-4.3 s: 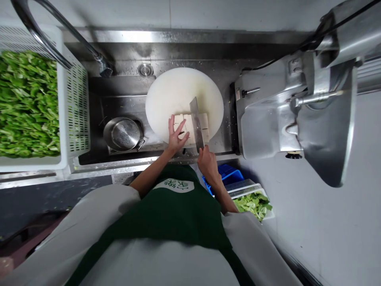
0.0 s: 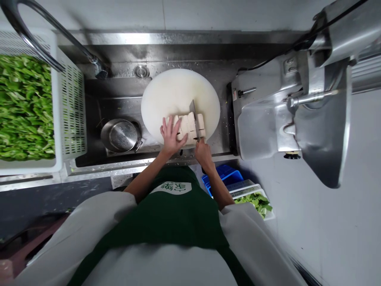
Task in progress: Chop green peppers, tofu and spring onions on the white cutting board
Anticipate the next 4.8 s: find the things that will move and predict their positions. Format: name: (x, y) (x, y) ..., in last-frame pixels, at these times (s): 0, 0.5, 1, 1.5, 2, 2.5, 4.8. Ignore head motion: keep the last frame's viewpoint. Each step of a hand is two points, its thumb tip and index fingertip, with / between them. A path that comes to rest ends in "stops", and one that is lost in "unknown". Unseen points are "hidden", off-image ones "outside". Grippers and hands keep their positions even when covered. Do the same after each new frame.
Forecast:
steel cleaver with black handle: (195, 120) (195, 119) (202, 118) (208, 126) (206, 123) (198, 123) (202, 129)
left hand: (187, 134)/(181, 118) (193, 133)/(194, 120) (184, 131)/(180, 114) (208, 140)/(203, 121) (203, 139)/(199, 118) (201, 139)/(200, 122) (218, 132)/(217, 118)
right hand: (198, 143)/(198, 143) (199, 142)/(198, 141) (205, 143)/(205, 144) (211, 150)/(210, 149) (210, 150)/(208, 151) (202, 148)/(201, 148) (205, 147)/(204, 146)

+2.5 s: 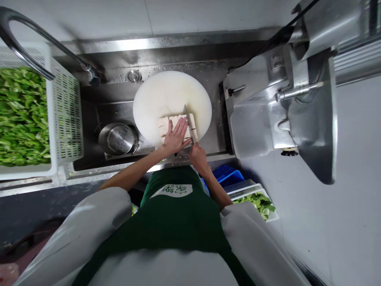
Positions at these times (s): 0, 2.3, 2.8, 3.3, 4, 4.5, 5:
steel cleaver with black handle: (189, 124) (193, 130) (196, 124) (194, 124) (193, 119) stops
left hand: (191, 139)/(190, 122) (208, 132)/(207, 118) (194, 130)/(191, 113) (195, 137)/(195, 121) (196, 140)/(200, 134) (204, 135)/(205, 130) (198, 132)/(201, 127)
right hand: (194, 148)/(193, 148) (197, 147)/(196, 146) (201, 150)/(201, 150) (199, 149)/(198, 147) (200, 148)/(198, 143) stops

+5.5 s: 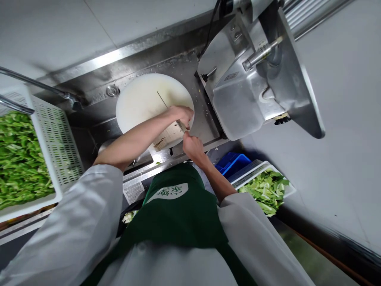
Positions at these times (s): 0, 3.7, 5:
steel cleaver with black handle: (176, 118) (202, 133) (181, 128)
two-handled steel pot: (106, 148) hidden (134, 83)
right hand: (187, 139)/(185, 135) (202, 150)/(208, 153) (171, 148)/(176, 151)

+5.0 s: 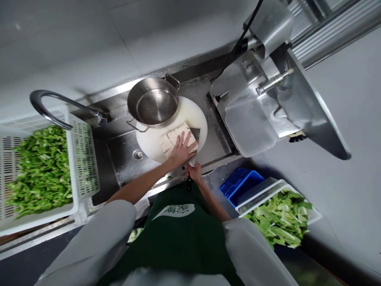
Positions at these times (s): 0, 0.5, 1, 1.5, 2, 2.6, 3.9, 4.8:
steel cleaver with black handle: (195, 143) (198, 138) (172, 94) (224, 133) (221, 148) (206, 155) (182, 157) (159, 103)
white tofu: (179, 141) (185, 131) (163, 120) (164, 119) (164, 119) (172, 139) (175, 136) (148, 96)
left hand: (194, 152)/(197, 140) (199, 136)/(203, 124) (155, 92)/(151, 87) (184, 175)/(185, 170) (184, 172)/(186, 165) (170, 151)/(161, 142) (175, 148)/(168, 139) (159, 99)/(153, 93)
right hand: (185, 162)/(189, 165) (186, 150)/(192, 155) (173, 110)/(178, 112) (221, 153)/(228, 157) (220, 165)/(226, 167) (206, 170)/(210, 173) (177, 168)/(182, 170) (163, 116)/(164, 116)

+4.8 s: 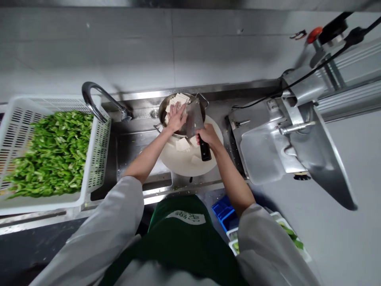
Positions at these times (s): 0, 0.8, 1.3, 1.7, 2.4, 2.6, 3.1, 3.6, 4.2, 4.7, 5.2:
steel cleaver with black handle: (195, 119) (193, 154) (192, 168) (192, 172) (204, 145) (225, 159) (216, 144) (212, 161) (208, 137) (230, 164) (233, 168)
white tofu: (179, 107) (184, 114) (184, 114) (184, 114) (182, 114) (181, 113) (181, 113) (181, 113) (179, 111) (181, 113) (181, 113)
left hand: (190, 114)/(185, 106) (187, 146)/(185, 143) (195, 155)/(190, 146) (196, 155)/(194, 147) unknown

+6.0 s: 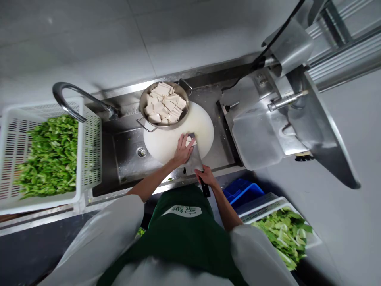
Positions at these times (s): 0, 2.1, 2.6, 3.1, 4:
steel cleaver with black handle: (194, 157) (190, 128) stops
two-handled steel pot: (164, 104) (120, 158) stops
white tofu: (164, 104) (119, 158) (115, 155) stops
left hand: (193, 147)/(195, 139) (127, 168)/(123, 170) (123, 154)/(124, 154) (117, 123)/(118, 118) unknown
right hand: (196, 169)/(199, 173) (193, 149)/(194, 141) stops

